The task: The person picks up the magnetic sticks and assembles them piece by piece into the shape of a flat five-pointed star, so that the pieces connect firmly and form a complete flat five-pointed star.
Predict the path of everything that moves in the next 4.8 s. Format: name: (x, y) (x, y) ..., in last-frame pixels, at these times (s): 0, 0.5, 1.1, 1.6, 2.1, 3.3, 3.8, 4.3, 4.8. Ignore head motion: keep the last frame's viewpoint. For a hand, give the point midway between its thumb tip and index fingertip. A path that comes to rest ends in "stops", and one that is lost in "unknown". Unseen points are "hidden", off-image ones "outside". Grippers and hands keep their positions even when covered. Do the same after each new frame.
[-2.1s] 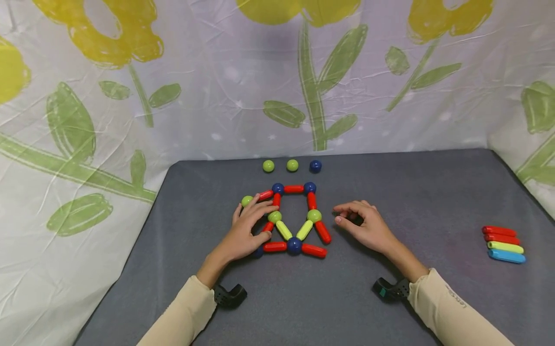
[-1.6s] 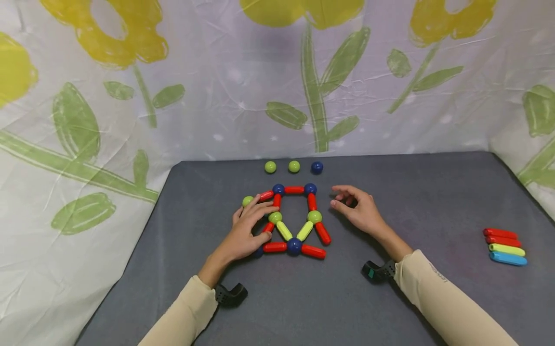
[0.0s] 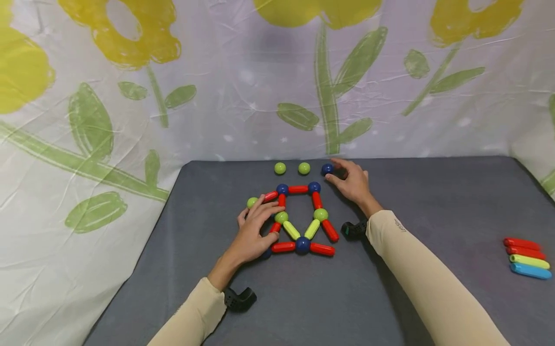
dark blue magnetic ball: (327, 170) (327, 173) (330, 180) (336, 198) (346, 216) (346, 245) stops
right hand: (321, 168) (318, 172) (321, 180) (326, 197) (336, 214) (338, 244) stops

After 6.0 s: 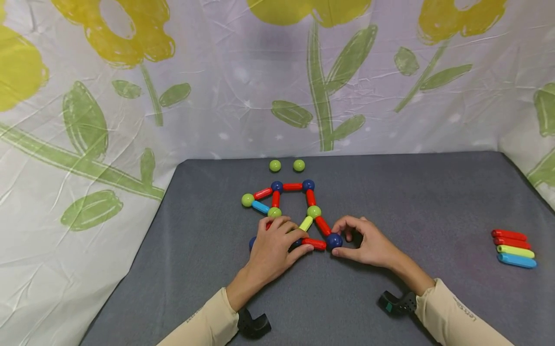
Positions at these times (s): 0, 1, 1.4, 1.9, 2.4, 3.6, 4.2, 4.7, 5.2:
star frame of magnetic sticks and balls: (294, 215) (294, 215) (303, 221) (314, 227) (316, 219) stops
dark blue magnetic ball: (334, 242) (334, 244) (339, 257) (346, 272) (327, 267) (303, 267) stops
right hand: (326, 241) (325, 244) (330, 240) (327, 227) (333, 216) (350, 204) (370, 206) (454, 218) (491, 237)

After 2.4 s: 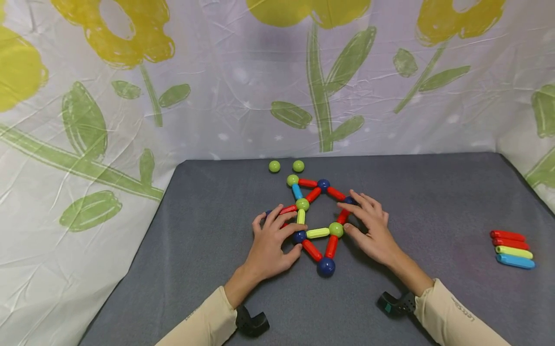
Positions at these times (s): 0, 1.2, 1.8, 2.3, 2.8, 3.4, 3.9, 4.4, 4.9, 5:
star frame of magnetic sticks and balls: (316, 220) (313, 219) (314, 219) (314, 219) (314, 219) (314, 219) (311, 218) (299, 217) stops
dark blue magnetic ball: (326, 267) (302, 268) (302, 267) (302, 267) (302, 267) (302, 267) (302, 267) (297, 265) stops
light blue magnetic stick: (515, 261) (515, 261) (515, 261) (515, 259) (515, 257) (434, 226) (393, 209) (392, 210) (380, 213) (375, 214)
yellow-green magnetic stick: (514, 252) (514, 252) (514, 252) (515, 250) (515, 249) (436, 220) (394, 204) stops
pair of red magnetic sticks: (510, 239) (510, 239) (510, 239) (510, 239) (510, 237) (431, 209) (391, 194) stops
right hand: (333, 216) (349, 204) (369, 206) (453, 219) (490, 238) (416, 215) (377, 199) (381, 210) (370, 214) (366, 216)

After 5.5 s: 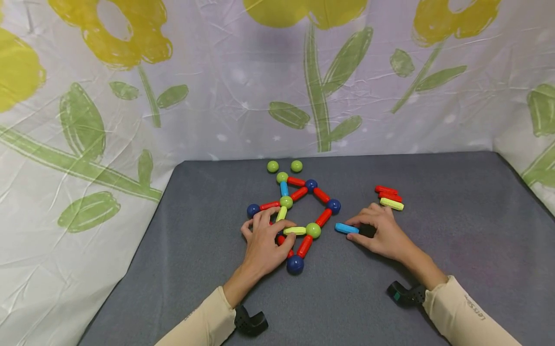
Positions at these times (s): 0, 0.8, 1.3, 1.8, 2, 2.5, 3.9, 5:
light blue magnetic stick: (347, 229) (332, 235) (332, 235) (332, 235) (332, 235) (332, 235) (330, 238) (324, 239)
yellow-green magnetic stick: (392, 204) (392, 204) (392, 204) (393, 204) (393, 204) (382, 208) (352, 223) (340, 228)
right hand: (339, 232) (324, 237) (333, 225) (374, 200) (379, 200) (368, 205) (340, 224) (336, 228)

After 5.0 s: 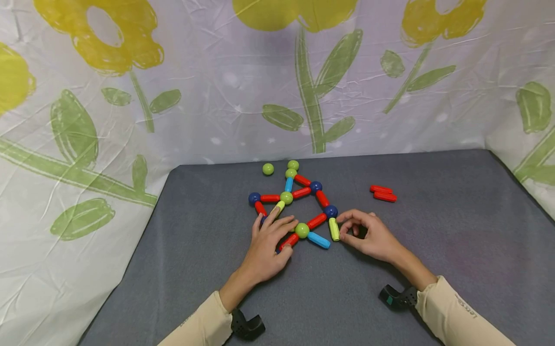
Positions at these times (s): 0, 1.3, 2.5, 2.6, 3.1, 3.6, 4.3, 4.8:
star frame of magnetic sticks and balls: (294, 215) (296, 219) (291, 223) (289, 223) (282, 220) (282, 221) (277, 221) (277, 221)
dark blue magnetic ball: hidden hidden (258, 266) (257, 266) (260, 267) (258, 265) (247, 264) (247, 265)
light blue magnetic stick: (319, 240) (311, 252) (306, 257) (305, 255) (304, 247) (304, 248) (295, 252) (295, 251)
yellow-green magnetic stick: (334, 229) (331, 244) (326, 249) (325, 246) (321, 236) (321, 238) (313, 242) (314, 242)
left hand: (286, 232) (284, 237) (279, 239) (278, 238) (278, 234) (276, 235) (269, 236) (269, 237)
right hand: (331, 229) (336, 217) (336, 216) (336, 216) (335, 217) (328, 209) (300, 178) (292, 171)

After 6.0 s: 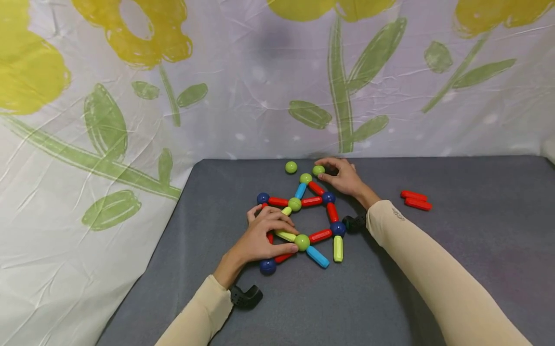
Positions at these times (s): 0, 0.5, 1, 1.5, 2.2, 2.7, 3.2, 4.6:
dark blue magnetic ball: (268, 267) (268, 267) (268, 267) (273, 266) (285, 278) (281, 282) stops
green magnetic ball: (318, 171) (330, 181) (352, 202) (361, 220) (361, 233) (357, 243) (346, 254) (348, 268)
light blue magnetic stick: (317, 257) (317, 257) (317, 257) (322, 254) (331, 254) (325, 252) (323, 250) (326, 258)
yellow-green magnetic stick: (338, 249) (338, 249) (338, 249) (342, 244) (349, 242) (340, 238) (335, 235) (341, 246)
left hand: (292, 240) (292, 240) (293, 239) (296, 238) (310, 243) (311, 251) (312, 249) (315, 255)
right hand: (311, 170) (321, 181) (343, 201) (351, 219) (351, 231) (346, 242) (336, 254) (333, 246)

